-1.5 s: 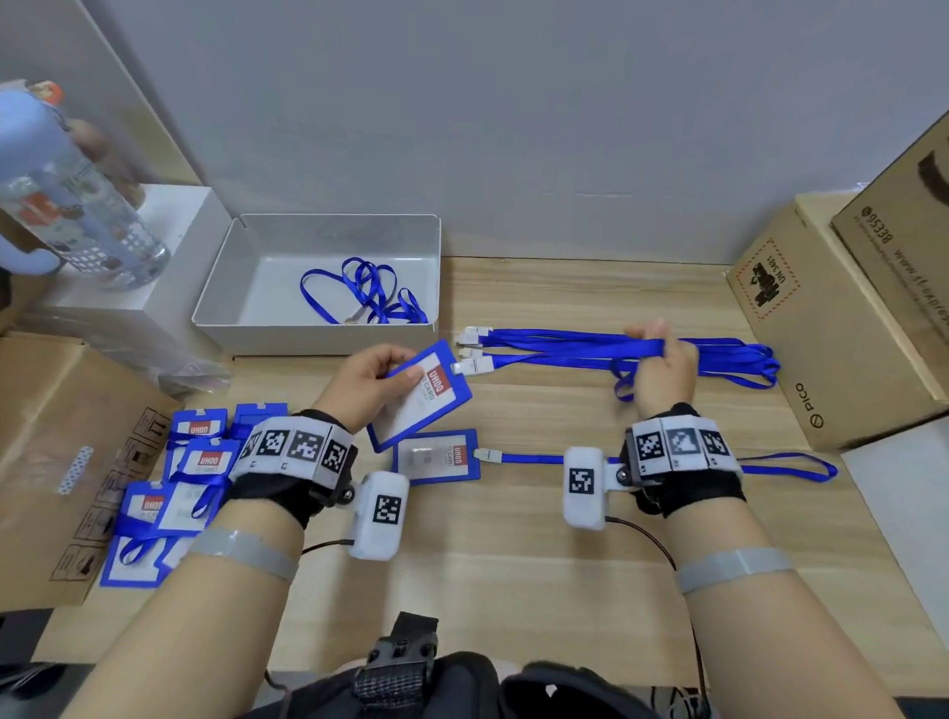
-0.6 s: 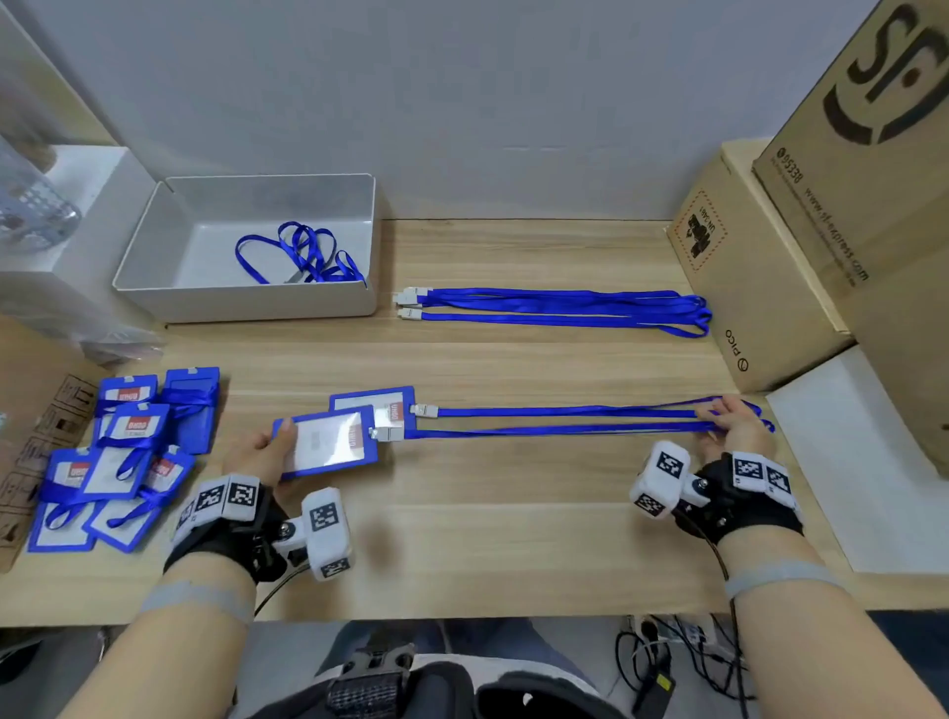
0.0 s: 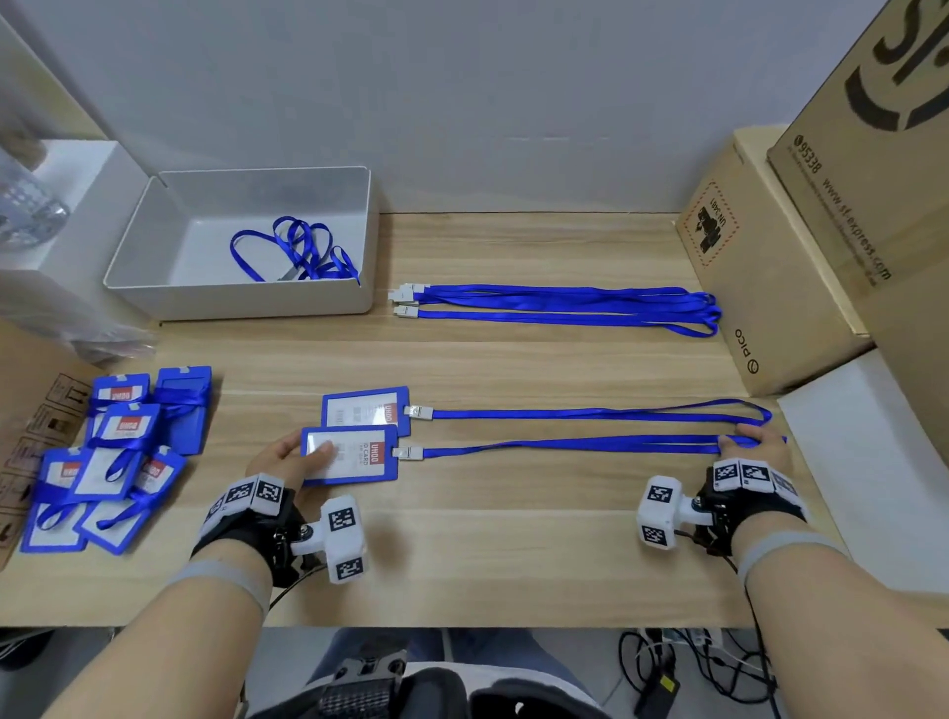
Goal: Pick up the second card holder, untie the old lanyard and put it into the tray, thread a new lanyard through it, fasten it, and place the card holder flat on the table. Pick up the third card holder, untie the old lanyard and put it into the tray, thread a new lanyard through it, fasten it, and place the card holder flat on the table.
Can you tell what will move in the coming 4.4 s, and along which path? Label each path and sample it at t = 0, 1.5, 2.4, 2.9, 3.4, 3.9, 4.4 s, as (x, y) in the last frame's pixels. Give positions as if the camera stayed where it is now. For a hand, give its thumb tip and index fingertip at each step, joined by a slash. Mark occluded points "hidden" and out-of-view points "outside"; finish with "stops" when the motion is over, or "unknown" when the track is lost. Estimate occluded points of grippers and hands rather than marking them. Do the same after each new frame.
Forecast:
blue lanyard: (586, 445) (598, 436) (536, 428) (563, 422) (602, 414) stops
crinkled blue lanyard: (122, 454) (122, 454) (122, 454) (122, 454) (122, 454) (121, 446) (120, 435)
left hand: (339, 445)/(324, 436) (237, 432)/(229, 408) (343, 429)/(304, 412) (346, 434)/(307, 411) (343, 432)/(305, 405) (127, 467)/(78, 444) (128, 447)/(120, 432)
right hand: (729, 437)/(738, 428) (453, 348)/(457, 319) (618, 391)/(630, 381) unknown

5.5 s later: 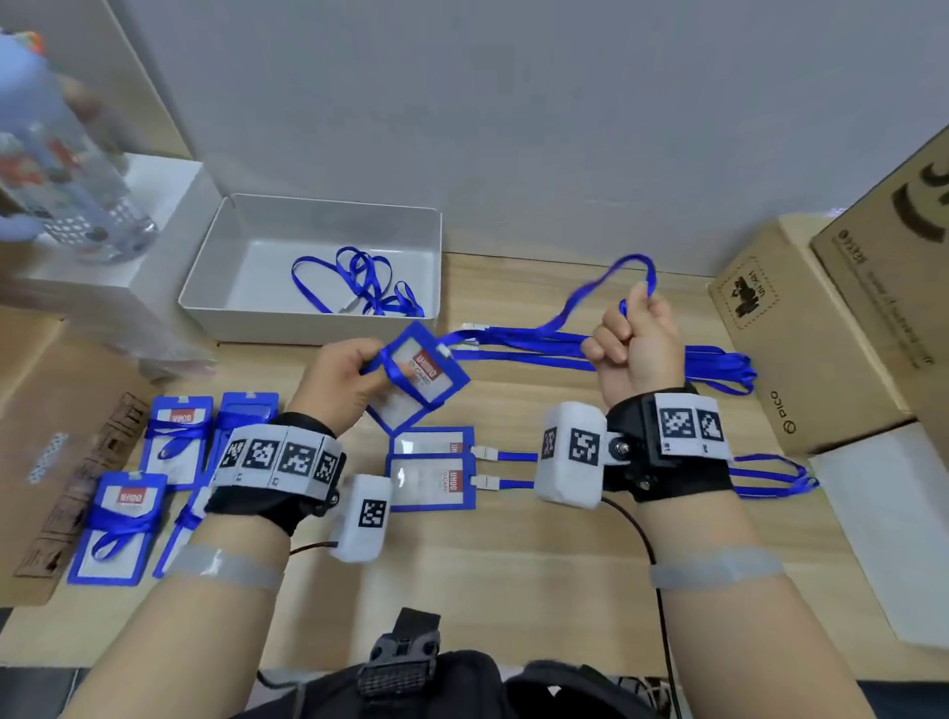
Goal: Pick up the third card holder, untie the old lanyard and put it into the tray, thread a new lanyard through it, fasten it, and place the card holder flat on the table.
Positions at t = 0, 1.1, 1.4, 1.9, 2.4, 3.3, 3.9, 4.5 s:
blue card holder: (414, 378) (436, 324) (445, 342) (457, 359) (445, 354) (412, 340) (364, 344) (393, 365)
crinkled blue lanyard: (571, 304) (512, 324) (511, 327) (505, 332) (502, 345) (475, 298) (381, 275) (381, 275)
blue lanyard: (549, 360) (549, 360) (549, 360) (549, 360) (549, 360) (549, 360) (549, 360) (580, 341)
left hand: (407, 364)/(401, 378) (441, 309)/(452, 248) (457, 329)/(472, 254) (462, 344)/(483, 254) (452, 335)/(467, 247) (408, 335)/(412, 315) (365, 333)/(364, 314) (401, 348)/(402, 327)
right hand: (634, 285)/(633, 305) (475, 265)/(496, 241) (464, 286)/(469, 270) (462, 298)/(463, 281) (449, 299)/(474, 301) (456, 246)/(443, 230) (459, 295)/(452, 281) (479, 375)/(481, 368)

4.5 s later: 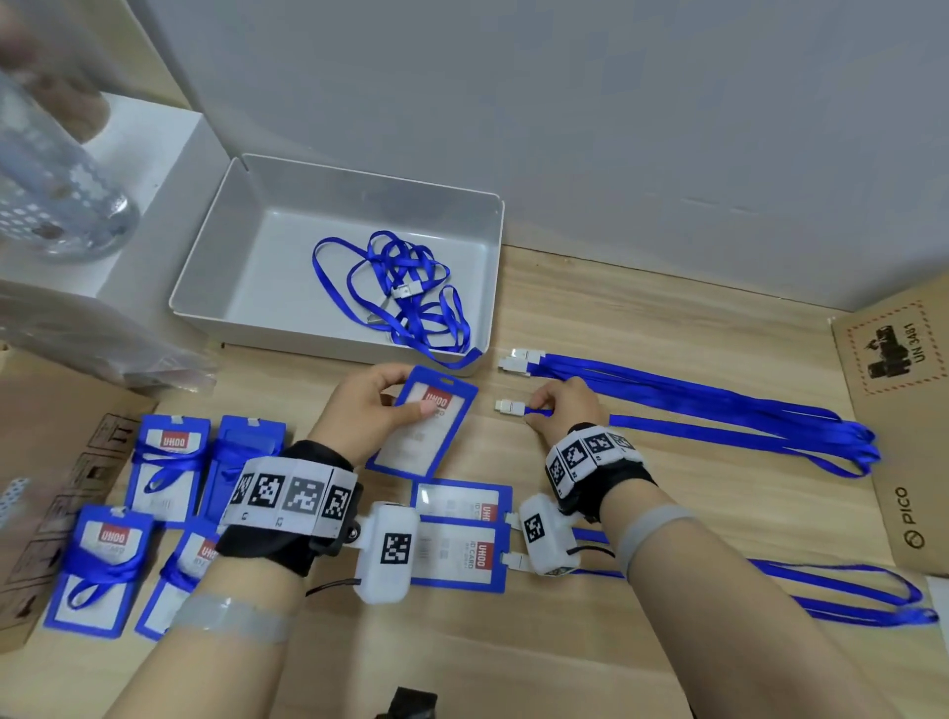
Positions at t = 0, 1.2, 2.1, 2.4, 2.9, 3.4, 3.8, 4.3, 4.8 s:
blue card holder: (423, 424) (479, 438) (475, 447) (474, 444) (471, 441) (479, 441) (493, 429) (480, 426) (470, 425)
blue lanyard: (675, 430) (665, 494) (666, 498) (585, 455) (580, 456) (579, 451) (585, 507) (593, 522) (589, 534)
left hand: (436, 400)/(439, 377) (498, 389)/(502, 380) (500, 393)/(495, 391) (484, 389)/(492, 390) (493, 389)/(490, 391) (484, 388)/(500, 382) (488, 392)/(509, 344) (482, 371)/(499, 369) (488, 374)/(507, 364)
right hand: (526, 415)/(530, 409) (528, 412)/(528, 408) (508, 411)/(501, 391) (523, 406)/(514, 387) (517, 407)/(507, 386) (515, 407)/(513, 383) (551, 374)/(548, 378) (547, 369)/(535, 388) (529, 399)/(527, 419)

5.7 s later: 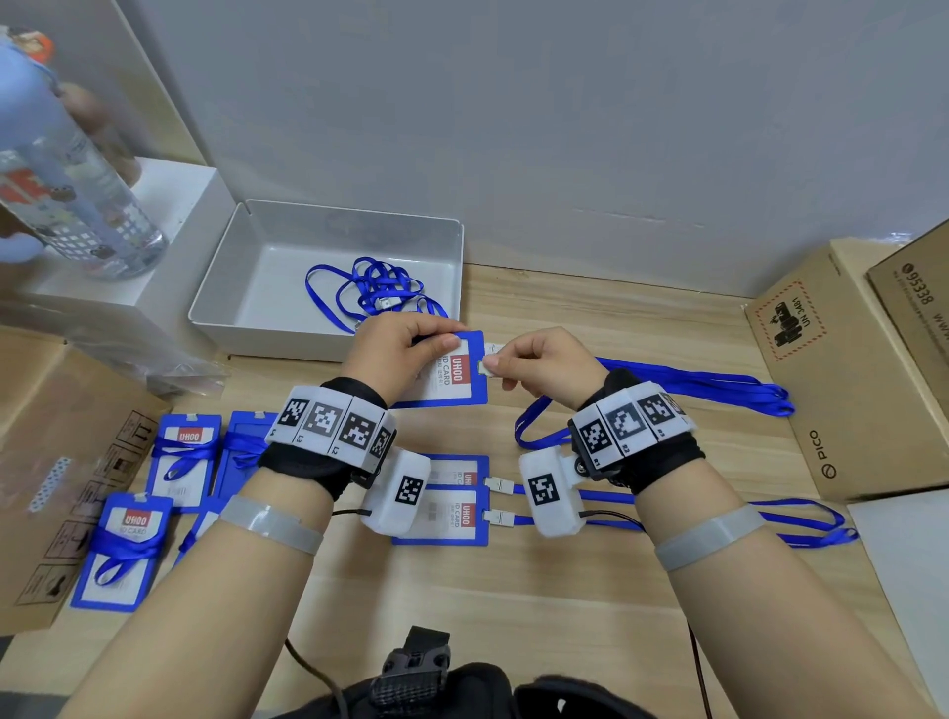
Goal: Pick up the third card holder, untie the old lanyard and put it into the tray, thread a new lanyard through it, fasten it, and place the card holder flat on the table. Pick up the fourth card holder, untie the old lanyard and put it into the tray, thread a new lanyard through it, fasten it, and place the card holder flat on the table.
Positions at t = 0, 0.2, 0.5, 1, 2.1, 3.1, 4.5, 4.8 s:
blue card holder: (443, 371) (445, 372) (448, 368) (426, 355) (420, 544) (452, 552) stops
blue lanyard: (529, 415) (527, 416) (531, 417) (562, 394) (629, 511) (635, 539) (732, 552) (732, 552)
blue card holder: (199, 529) (199, 529) (199, 529) (199, 529) (199, 529) (199, 529) (265, 550) (350, 462)
crinkled blue lanyard: (188, 543) (188, 543) (188, 543) (188, 543) (188, 543) (188, 543) (275, 554) (355, 458)
left hand: (451, 333)/(460, 319) (453, 333)/(461, 318) (460, 342)/(454, 328) (408, 332)/(404, 337) (375, 520)/(386, 528) (411, 520)/(397, 532) (225, 545)/(226, 518) (330, 453)/(338, 441)
right hand: (481, 354)/(488, 372) (491, 351)/(496, 373) (498, 340)/(500, 364) (532, 357)/(534, 364) (812, 557)/(807, 534) (833, 566)/(838, 551) (266, 524)/(256, 515) (364, 445)/(367, 432)

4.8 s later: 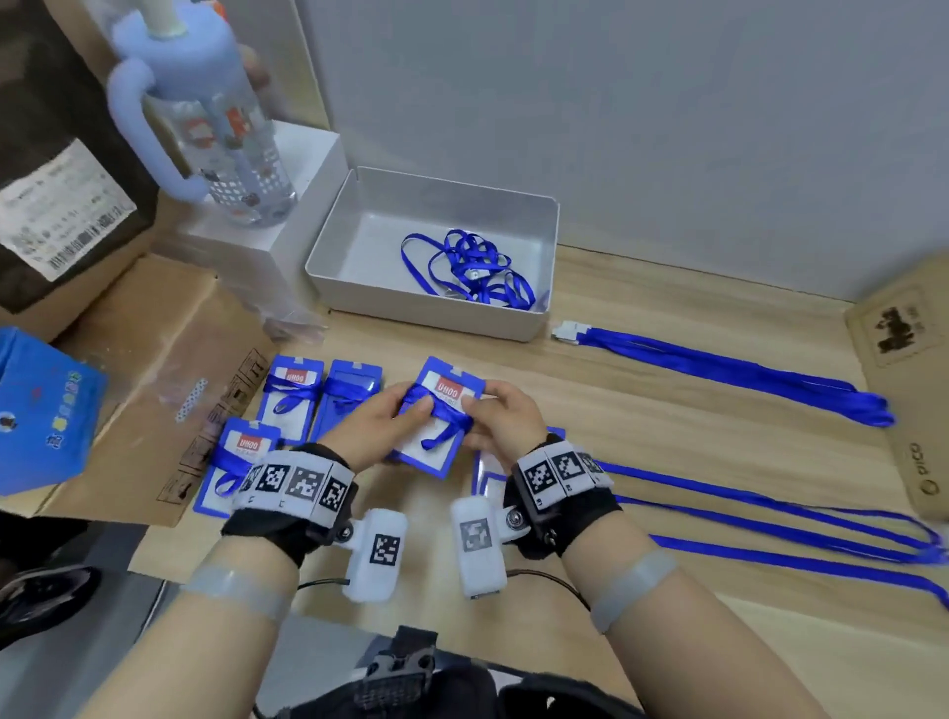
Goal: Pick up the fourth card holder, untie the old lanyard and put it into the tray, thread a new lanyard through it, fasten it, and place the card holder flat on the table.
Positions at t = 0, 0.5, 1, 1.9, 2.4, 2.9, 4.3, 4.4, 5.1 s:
blue card holder: (437, 417) (581, 369) (576, 360) (540, 343) (567, 352) (571, 354) (559, 358) (560, 357) (539, 342)
crinkled blue lanyard: (440, 415) (585, 361) (598, 354) (683, 337) (645, 332) (635, 283) (643, 356) (644, 354) (609, 341)
left hand: (435, 400)/(440, 391) (607, 366)/(607, 356) (597, 351)/(592, 358) (569, 320)/(574, 282) (594, 333)/(613, 258) (600, 338)/(627, 261) (585, 345)/(624, 273) (585, 344)/(626, 269) (558, 328)/(589, 251)
right hand: (463, 398)/(465, 387) (624, 376)/(638, 368) (661, 355)/(676, 362) (705, 280)/(705, 274) (659, 281)/(631, 241) (604, 291)/(607, 279) (621, 294)/(632, 288) (625, 289)/(633, 288) (588, 292)/(579, 287)

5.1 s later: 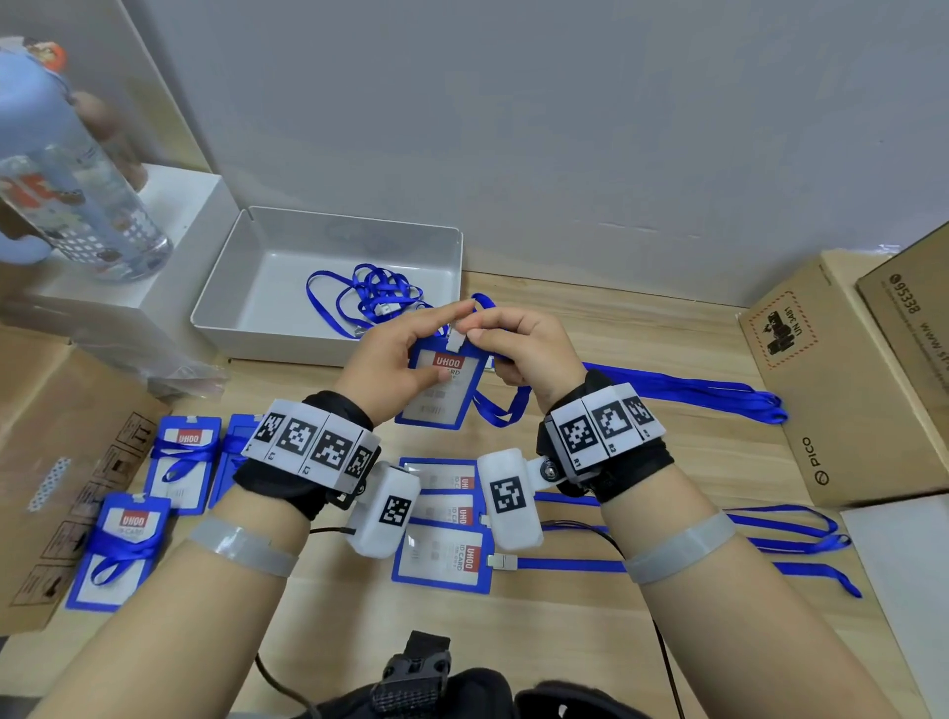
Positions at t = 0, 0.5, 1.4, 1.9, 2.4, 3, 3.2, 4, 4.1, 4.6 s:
blue card holder: (442, 379) (444, 387) (403, 366) (405, 370) (417, 370) (430, 382) (447, 386) (470, 395) stops
crinkled blue lanyard: (500, 378) (501, 373) (442, 231) (408, 312) stops
blue lanyard: hidden hidden hidden (628, 372) (615, 368) (627, 366) (640, 371) (661, 395) stops
left hand: (449, 368)/(467, 292) (458, 366)/(474, 285) (407, 361)/(409, 340) (407, 363)/(406, 344) (418, 365)/(419, 348) (435, 360)/(431, 338) (451, 355)/(454, 332) (494, 345)/(491, 355) (494, 345)/(491, 355) (487, 355)/(491, 358)
right hand: (471, 332)/(458, 329) (458, 370)/(451, 335) (419, 217)/(413, 200) (505, 348)/(492, 335) (494, 374)/(482, 363) (531, 343)/(539, 335) (531, 339)/(535, 327) (508, 347)/(512, 331) (505, 347)/(509, 333) (494, 348)/(494, 338)

